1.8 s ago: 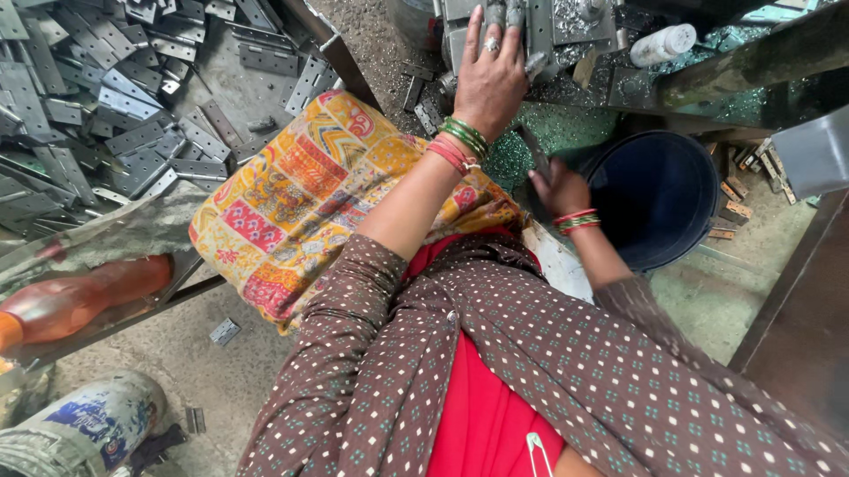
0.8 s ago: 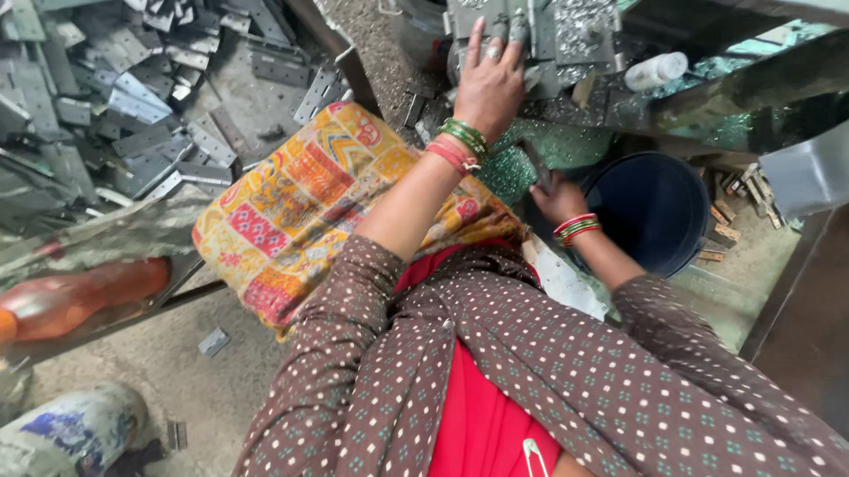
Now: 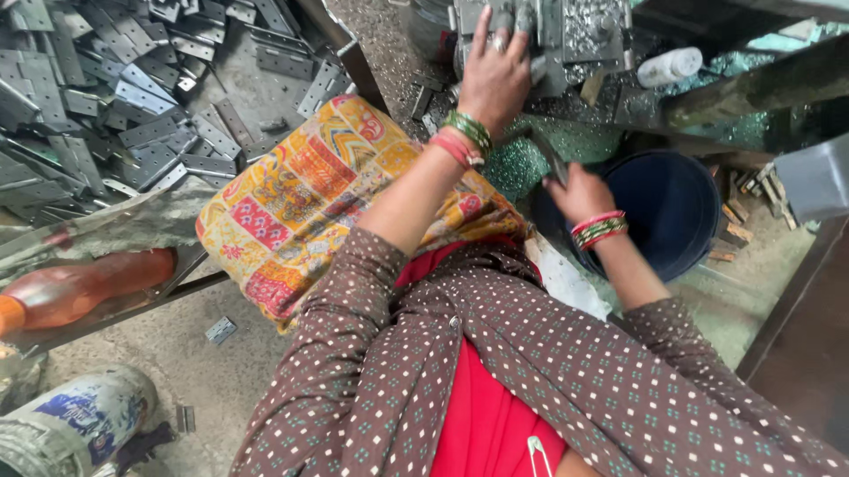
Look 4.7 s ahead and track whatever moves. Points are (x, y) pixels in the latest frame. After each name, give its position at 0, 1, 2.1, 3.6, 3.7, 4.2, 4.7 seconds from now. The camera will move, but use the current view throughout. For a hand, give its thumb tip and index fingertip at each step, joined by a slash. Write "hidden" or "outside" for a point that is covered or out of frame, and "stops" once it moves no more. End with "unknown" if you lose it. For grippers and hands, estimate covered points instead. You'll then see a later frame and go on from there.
steel hinge: (535, 16) outside outside hidden hidden hidden hidden
steel hinge: hidden hidden hidden (533, 25) (536, 22) (532, 12) (527, 1)
left hand: (521, 67)/(517, 47) (524, 42)/(517, 33) (256, 72)/(253, 66) (523, 68)/(520, 36) (524, 68)/(520, 39) (526, 51)/(523, 17) (522, 53)/(519, 27)
right hand: (544, 184)/(566, 182) (533, 181)/(549, 169) (543, 165)/(564, 158) (545, 177)/(565, 169) (540, 178)/(557, 170) (550, 180)/(574, 171) (544, 175)/(563, 165)

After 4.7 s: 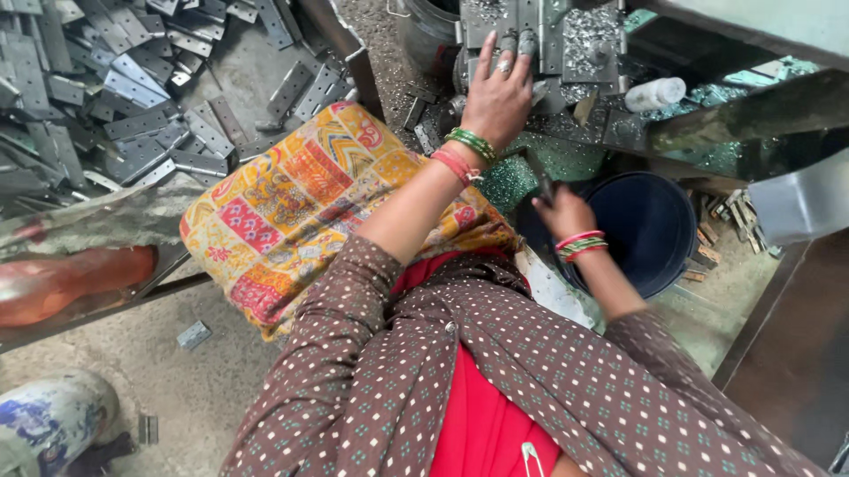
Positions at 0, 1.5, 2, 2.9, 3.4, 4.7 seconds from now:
metal lever handle: (540, 176) (556, 164) (556, 164) (552, 168) (537, 176) (549, 167)
steel hinge: (533, 29) (542, 68) (548, 57) (541, 64) (532, 60) (542, 32)
left hand: (526, 78)/(524, 53) (534, 116)/(536, 92) (547, 98)/(556, 81) (530, 96)/(526, 66) (523, 94)/(518, 59) (529, 76)/(525, 46)
right hand: (536, 194)/(555, 186) (572, 177)/(586, 164) (575, 172)/(586, 165) (546, 183)/(566, 176) (531, 200)/(548, 204) (543, 200)/(562, 199)

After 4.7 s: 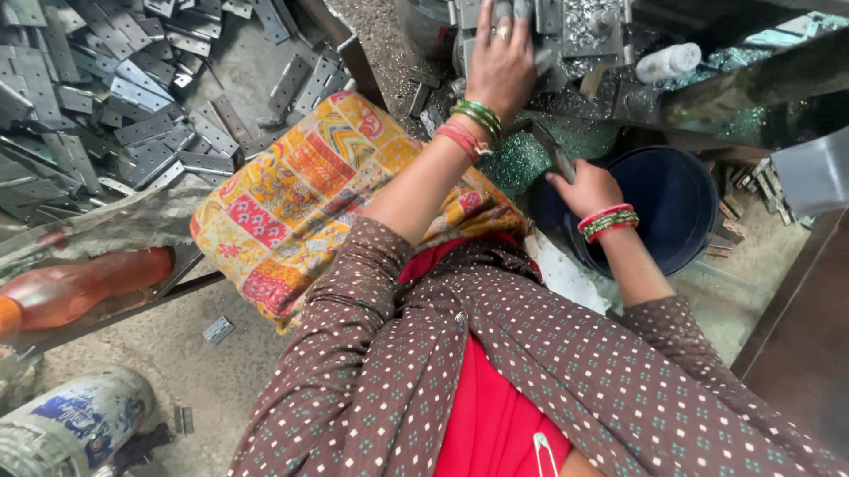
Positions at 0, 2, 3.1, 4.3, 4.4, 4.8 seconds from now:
metal lever handle: (553, 151) (543, 157) (546, 160) (546, 155) (539, 165) (537, 171)
steel hinge: (535, 11) outside outside hidden hidden hidden
steel hinge: hidden hidden (516, 65) (523, 26) stops
left hand: (523, 58)/(517, 27) (273, 77)/(276, 77) (505, 106)/(495, 66) (516, 69)/(512, 37) (520, 59)/(514, 28) (516, 77)/(511, 51)
right hand: (548, 186)/(568, 184) (538, 184)/(553, 186) (540, 184)/(562, 182) (542, 188)/(565, 188) (537, 186)/(557, 188) (533, 191)/(548, 192)

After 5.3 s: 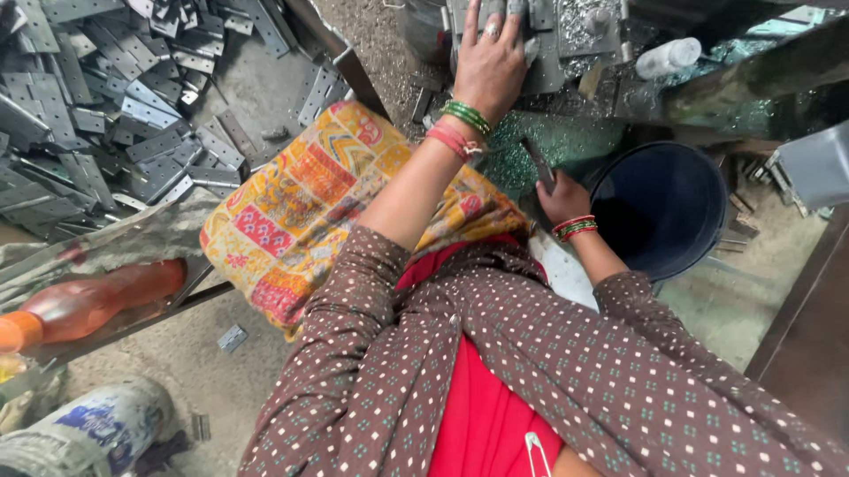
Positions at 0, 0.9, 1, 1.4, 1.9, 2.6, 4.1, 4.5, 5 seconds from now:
steel hinge: (528, 11) (529, 46) (526, 61) (563, 119) (508, 35) (521, 46) (526, 32) (524, 33) (522, 24)
left hand: (516, 68)/(510, 51) (525, 78)/(518, 67) (528, 107)/(525, 89) (540, 131)/(543, 110) (505, 68)/(508, 51) (515, 87)/(511, 59) (516, 69)/(512, 36) (519, 79)/(513, 50) (516, 71)/(507, 50)
right hand: (535, 187)/(548, 187) (557, 177)/(572, 177) (574, 163)/(584, 160) (580, 158)/(587, 153) (574, 162)/(582, 159) (571, 166)/(577, 165) (543, 182)/(552, 190) (542, 180)/(552, 190) (526, 189)/(543, 192)

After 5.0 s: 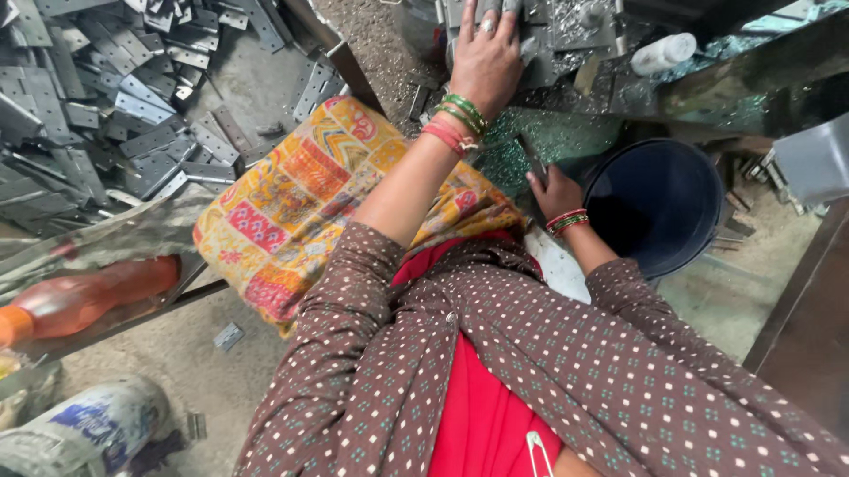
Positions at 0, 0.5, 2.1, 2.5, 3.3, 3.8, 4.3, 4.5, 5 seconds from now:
metal lever handle: (533, 160) (531, 165) (512, 152) (518, 150) (533, 157) (521, 170) (530, 158) (517, 168) (525, 165)
steel hinge: (523, 11) (522, 8) outside outside outside hidden hidden hidden hidden
steel hinge: hidden hidden hidden (215, 84) (511, 64) (507, 37) (505, 28) (507, 24) (505, 20)
right hand: (524, 181)/(540, 184) (528, 179)/(548, 185) (525, 173)/(553, 180) (524, 167)/(551, 169) (527, 174)/(554, 175) (520, 184)/(536, 186) (529, 187)/(553, 187) (517, 184)/(534, 184) (525, 183)/(547, 184)

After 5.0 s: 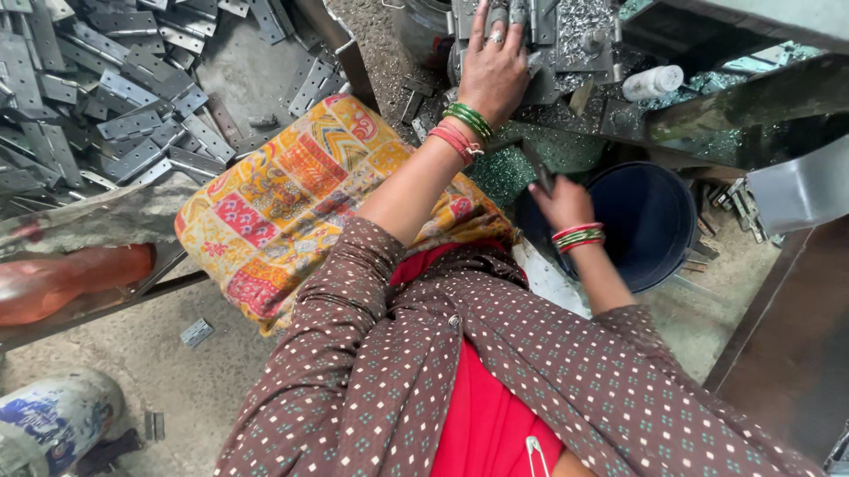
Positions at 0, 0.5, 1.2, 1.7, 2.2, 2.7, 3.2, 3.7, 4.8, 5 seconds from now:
metal lever handle: (537, 166) (544, 157) (552, 168) (552, 168) (552, 168) (552, 168) (544, 168) (540, 148) (534, 165) (543, 156)
steel hinge: (532, 19) (531, 11) (527, 50) (566, 99) (492, 27) (532, 42) (534, 36) (533, 31) stops
left hand: (520, 57)/(515, 26) (520, 53)/(514, 27) (524, 88)/(517, 70) (538, 94)/(534, 72) (504, 54)/(507, 31) (536, 98)/(528, 59) (534, 87)/(520, 53) (524, 71)/(516, 47) (525, 60)/(520, 27) (521, 70)/(517, 40)
right hand: (533, 184)/(554, 186) (537, 187)/(557, 188) (566, 160)/(580, 155) (584, 154)/(597, 147) (582, 155)/(592, 150) (581, 157)/(588, 155) (562, 167)/(568, 169) (543, 164)/(555, 183) (527, 184)/(546, 185) (532, 182)/(552, 186)

